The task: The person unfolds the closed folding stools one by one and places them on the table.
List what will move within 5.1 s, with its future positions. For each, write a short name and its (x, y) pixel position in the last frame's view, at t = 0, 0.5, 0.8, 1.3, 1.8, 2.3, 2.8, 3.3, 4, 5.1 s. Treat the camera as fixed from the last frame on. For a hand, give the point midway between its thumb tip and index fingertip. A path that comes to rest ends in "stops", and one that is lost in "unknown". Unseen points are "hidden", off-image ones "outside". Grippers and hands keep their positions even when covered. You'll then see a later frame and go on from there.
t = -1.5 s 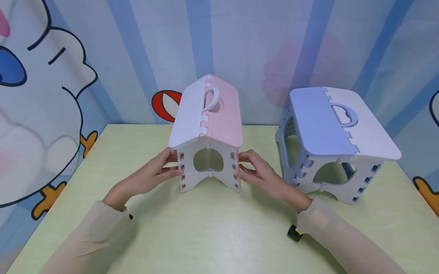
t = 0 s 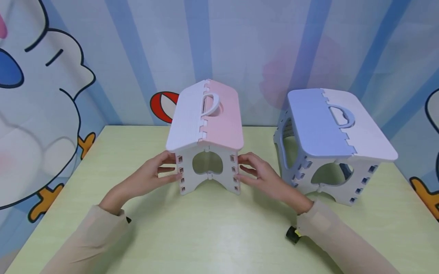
left hand: (184, 163) (174, 148) (169, 136) (174, 122) (191, 114) (199, 111) (200, 111) unknown
right hand: (234, 167) (240, 151) (245, 138) (239, 120) (228, 112) (219, 107) (215, 107) stops

